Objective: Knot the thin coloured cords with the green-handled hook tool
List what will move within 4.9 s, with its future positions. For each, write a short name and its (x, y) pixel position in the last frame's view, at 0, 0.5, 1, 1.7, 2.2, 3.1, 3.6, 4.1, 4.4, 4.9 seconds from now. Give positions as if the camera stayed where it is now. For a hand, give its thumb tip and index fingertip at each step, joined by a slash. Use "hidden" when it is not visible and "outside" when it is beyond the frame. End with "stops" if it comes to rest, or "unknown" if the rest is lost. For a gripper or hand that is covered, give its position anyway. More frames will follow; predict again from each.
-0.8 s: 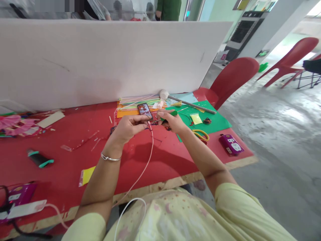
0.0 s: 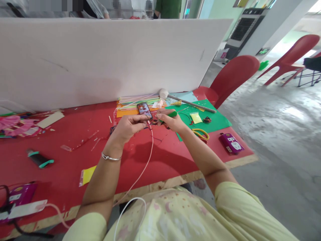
right hand: (157, 114)/(159, 124) (158, 113)/(159, 122) (157, 110)/(158, 121) (157, 113)/(157, 122) (155, 110)/(156, 119) stops

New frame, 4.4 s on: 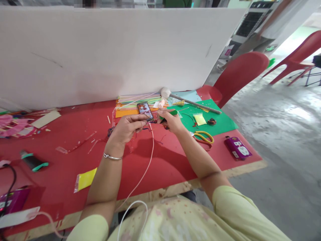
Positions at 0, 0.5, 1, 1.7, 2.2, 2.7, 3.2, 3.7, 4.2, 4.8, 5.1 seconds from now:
green-handled hook tool: (172, 114) (172, 114) (171, 114) (170, 114) (171, 115) (171, 114) (170, 114) (170, 114) (169, 116) (163, 123) (162, 125)
right hand: (158, 111)/(158, 119) (158, 111)/(159, 119) (157, 112)/(159, 120) (157, 111)/(158, 120) (157, 111)/(158, 120) (157, 110)/(158, 119) (156, 111)/(158, 120) (156, 111)/(157, 122) (155, 113)/(156, 125) (152, 118)/(156, 126) (150, 119)/(154, 125)

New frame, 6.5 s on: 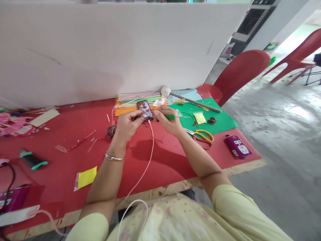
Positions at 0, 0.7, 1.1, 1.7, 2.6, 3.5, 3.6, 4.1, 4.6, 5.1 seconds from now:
green-handled hook tool: (169, 117) (169, 117) (170, 117) (169, 117) (154, 129) (157, 125) (160, 125) (169, 121) (159, 119) (165, 117)
left hand: (146, 117)/(146, 112) (146, 117)/(147, 112) (146, 118)/(147, 112) (146, 117)/(148, 112) (141, 115)/(142, 109) (145, 119)/(145, 112) (144, 119)/(144, 114) (144, 124)/(145, 120) (148, 119)/(147, 115) (150, 117)/(146, 113)
right hand: (155, 111)/(154, 122) (155, 111)/(155, 122) (155, 111)/(154, 121) (154, 112)/(155, 123) (144, 124)/(148, 119) (147, 129)/(148, 119) (149, 130)/(148, 119) (154, 121)/(154, 127) (156, 106)/(152, 118) (159, 110)/(150, 119)

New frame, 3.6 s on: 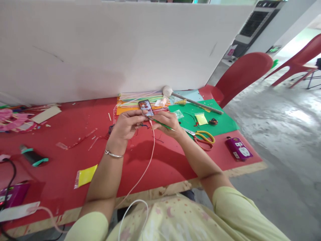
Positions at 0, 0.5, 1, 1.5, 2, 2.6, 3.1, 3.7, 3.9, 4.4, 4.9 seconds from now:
green-handled hook tool: (162, 125) (171, 121) (161, 118) (168, 117) (169, 117) (170, 117) (170, 117) (169, 115) (171, 116) (169, 116) (168, 117)
left hand: (146, 119)/(146, 113) (146, 123)/(147, 120) (150, 119)/(149, 115) (152, 116)/(148, 112) (153, 117)/(150, 111) (149, 116)/(150, 111) (153, 117)/(150, 111) (150, 116)/(149, 112) (148, 115)/(148, 112) (149, 115)/(147, 111) (150, 114)/(147, 111)
right hand: (151, 129)/(150, 119) (157, 121)/(156, 127) (159, 105)/(154, 118) (161, 110)/(152, 118) (164, 109)/(156, 118) (164, 108)/(155, 119) (163, 109)/(156, 120) (163, 108)/(157, 118) (164, 108)/(158, 118) (162, 107)/(156, 118) (161, 109)/(154, 118)

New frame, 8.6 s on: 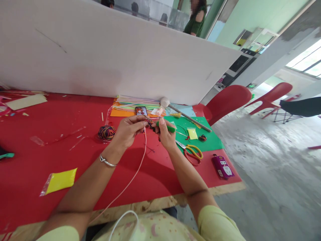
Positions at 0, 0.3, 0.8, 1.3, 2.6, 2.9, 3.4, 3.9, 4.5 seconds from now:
green-handled hook tool: (167, 127) (167, 127) (166, 128) (164, 126) (161, 130) (160, 131) (155, 134) (165, 132) (173, 132)
left hand: (149, 123)/(147, 120) (149, 124)/(147, 120) (149, 123)/(147, 118) (149, 124)/(146, 119) (149, 124)/(146, 119) (149, 126)/(147, 119) (150, 124)/(147, 118) (144, 128)/(147, 121) (143, 130)/(147, 126)
right hand: (160, 118)/(151, 126) (160, 118)/(151, 126) (159, 120)/(150, 127) (159, 118)/(150, 125) (151, 131)/(150, 125) (150, 131)/(150, 125) (145, 132)/(148, 126) (152, 135)/(149, 127) (160, 131)/(154, 134)

